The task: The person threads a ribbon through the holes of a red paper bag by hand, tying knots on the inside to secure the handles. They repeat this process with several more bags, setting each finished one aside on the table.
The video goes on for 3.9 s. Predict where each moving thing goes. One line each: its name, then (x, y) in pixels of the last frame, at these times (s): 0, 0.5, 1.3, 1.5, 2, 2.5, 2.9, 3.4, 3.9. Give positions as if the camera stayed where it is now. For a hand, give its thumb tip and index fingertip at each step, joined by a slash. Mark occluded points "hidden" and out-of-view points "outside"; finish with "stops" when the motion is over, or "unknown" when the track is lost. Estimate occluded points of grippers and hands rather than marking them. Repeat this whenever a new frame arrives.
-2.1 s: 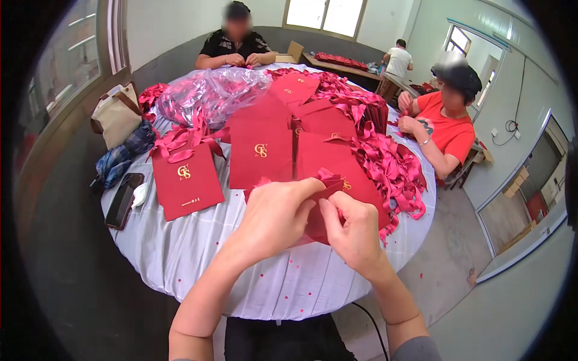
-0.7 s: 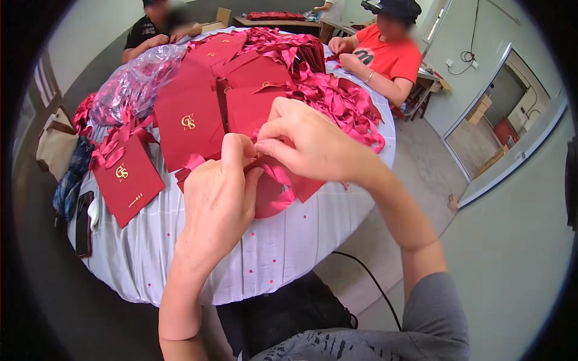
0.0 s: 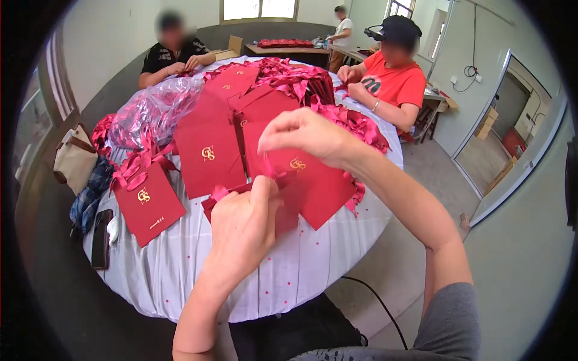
red paper bag: (271, 209) (270, 210) (279, 211) (280, 213) (250, 218) (248, 217) (249, 216) (243, 237) (256, 244)
pink satin ribbon: (268, 170) (283, 159) (270, 154) (275, 155) (244, 207) (247, 206) (246, 201) (239, 203) (240, 209)
left hand: (272, 204)/(271, 193) (267, 199)/(268, 193) (268, 199)/(269, 193) (268, 198)/(270, 191) (198, 191)/(190, 194) (210, 183)/(209, 197) (207, 178)/(198, 187) (198, 176)/(195, 180) (205, 192)/(202, 196)
right hand: (263, 146)/(261, 149) (276, 174)/(261, 178) (265, 162)/(272, 171) (272, 176)/(265, 177) (260, 170)/(257, 177) (260, 168)/(257, 174) (259, 168)/(259, 171) (251, 187)/(254, 183) (253, 185)/(263, 192)

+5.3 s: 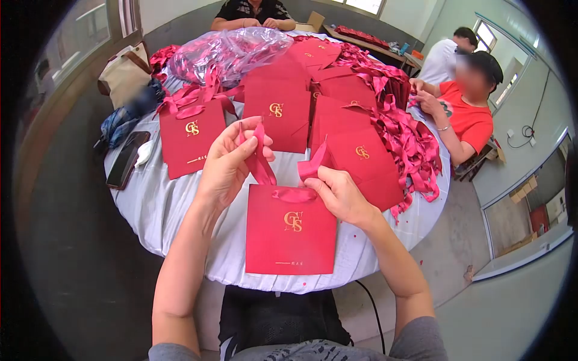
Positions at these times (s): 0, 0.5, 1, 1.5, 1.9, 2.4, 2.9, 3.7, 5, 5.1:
red paper bag: (292, 230) (286, 236) (283, 237) (284, 240) (285, 241) (286, 242) (286, 242) (289, 240) (294, 235) (295, 232)
pink satin ribbon: (291, 194) (290, 200) (313, 185) (319, 182) (290, 203) (287, 204) (286, 207) (289, 206) (286, 202) (283, 199)
left hand: (254, 134)/(259, 120) (248, 148)/(230, 119) (313, 262)/(323, 221) (312, 261)/(320, 220) (310, 258)/(322, 223) (308, 256)/(321, 227) (309, 256)/(322, 227) (307, 256)/(317, 228) (308, 257)/(316, 229) (303, 253)/(312, 229)
right hand: (308, 179)/(309, 182) (303, 187)/(308, 181) (324, 158)/(314, 150) (332, 151)/(336, 132) (336, 163)/(336, 147) (328, 170)/(325, 163) (304, 205)/(308, 201) (301, 186)/(299, 184) (286, 211)/(292, 197) (285, 207)/(290, 194)

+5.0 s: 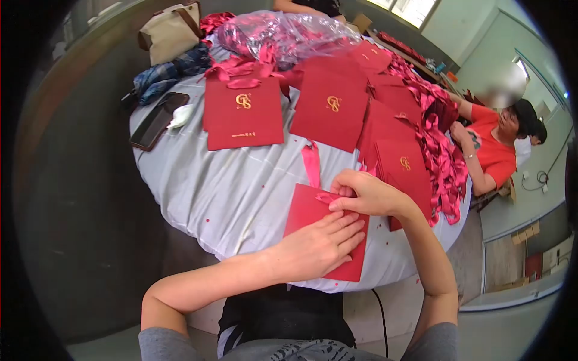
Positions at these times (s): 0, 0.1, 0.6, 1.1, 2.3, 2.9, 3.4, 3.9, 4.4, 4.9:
red paper bag: (325, 232) (328, 229) (245, 126) stops
pink satin ribbon: (329, 198) (330, 195) (230, 89) (230, 89) hidden hidden hidden hidden hidden hidden
red paper bag: (405, 171) (405, 171) (405, 171) (405, 171) (405, 171) (405, 171) (405, 171) (403, 177) (400, 177) (396, 141)
left hand: (347, 258)/(361, 231) (344, 252)/(358, 230) (277, 222)/(281, 188) (282, 236)/(284, 197) (284, 232)/(295, 214) (288, 233)/(294, 215) (293, 240)/(302, 221) (392, 205)/(388, 175) (393, 192)/(384, 175) (390, 169)/(383, 165)
right hand: (332, 207)/(339, 194) (336, 204)/(341, 191) (273, 17)/(280, 8) unknown

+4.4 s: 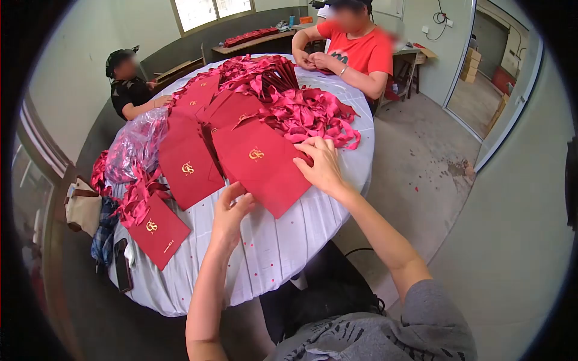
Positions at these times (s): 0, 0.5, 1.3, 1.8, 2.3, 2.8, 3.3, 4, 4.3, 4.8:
red paper bag: (266, 167) (216, 166) (246, 233) (240, 245) (234, 240) (248, 222) (253, 222) (254, 214) (252, 207) (257, 197)
red paper bag: hidden (273, 191) (273, 191) (279, 189) (258, 163) (254, 160) stops
pink satin ribbon: hidden hidden hidden hidden hidden (313, 147) (301, 152) (216, 232) (245, 232) (225, 252)
left hand: (249, 194)/(244, 184) (207, 200)/(200, 203) (208, 246)/(211, 227) (210, 255)/(209, 250) (204, 250)/(201, 242) (227, 242)/(226, 232) (219, 236)/(225, 225) (232, 227)/(230, 200) (223, 223)/(226, 198) (233, 234)/(233, 225)
right hand: (296, 160)/(298, 145) (272, 171)/(276, 151) (277, 205)/(269, 183) (288, 196)/(302, 157) (271, 168)/(283, 141) (314, 142)/(315, 142) (286, 126)/(286, 132) (252, 238)/(245, 220) (265, 242)/(263, 229) (200, 232)/(193, 225)

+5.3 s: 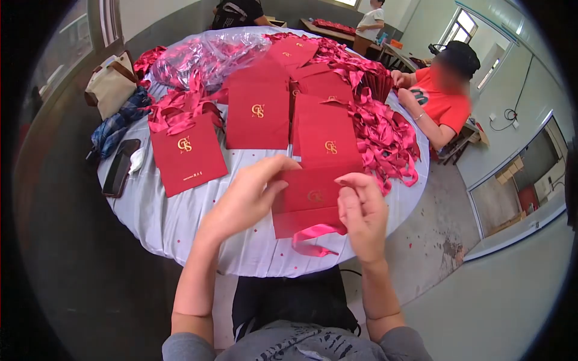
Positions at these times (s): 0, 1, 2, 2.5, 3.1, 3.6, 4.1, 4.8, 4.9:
red paper bag: (314, 199) (318, 195) (354, 197) (355, 196) (352, 211) (348, 216) (353, 211) (342, 205) (338, 201)
pink satin ribbon: (314, 235) (300, 250) (309, 256) (326, 251) (329, 242) (324, 242) (340, 239) (341, 223) (348, 221)
left hand: (281, 185)/(294, 170) (281, 190)/(292, 172) (320, 213)/(338, 196) (316, 206)/(327, 188) (323, 210)/(332, 194) (327, 210)/(334, 195) (327, 215)/(331, 205) (323, 204)/(329, 195) (324, 203)/(331, 194)
right hand: (343, 190)/(340, 179) (299, 194)/(306, 201) (329, 202)/(322, 212) (333, 205)/(343, 203) (342, 202)/(346, 197) (338, 189)/(332, 191) (341, 168)/(334, 169) (372, 158)/(369, 169) (354, 197)/(358, 200)

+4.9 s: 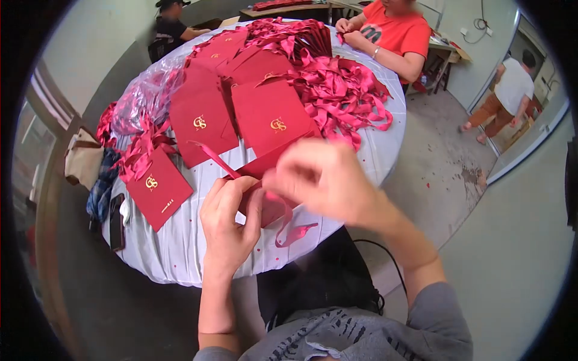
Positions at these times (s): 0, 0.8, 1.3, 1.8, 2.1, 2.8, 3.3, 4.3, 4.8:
red paper bag: (269, 185) (279, 188) (285, 191) (286, 184) (288, 177) (294, 177) (300, 178) (282, 185) (286, 185)
pink satin ribbon: (282, 204) (274, 187) (278, 183) (286, 185) (288, 190) (313, 201) (322, 207) (295, 226) (299, 226)
left hand: (257, 192)/(255, 183) (266, 189)/(261, 179) (267, 187)/(264, 176) (264, 185)/(262, 176) (259, 183)/(261, 173) (270, 173)/(272, 151) (280, 162)/(280, 118) (273, 160)/(273, 153) (284, 174)/(286, 160)
right hand: (266, 179)/(285, 177) (268, 162)/(278, 156) (223, 153)/(237, 151) (290, 141)/(290, 139) (308, 201)/(318, 192) (379, 199)/(378, 194) (384, 169)/(380, 169) (296, 178)/(296, 180) (301, 179)/(304, 189)

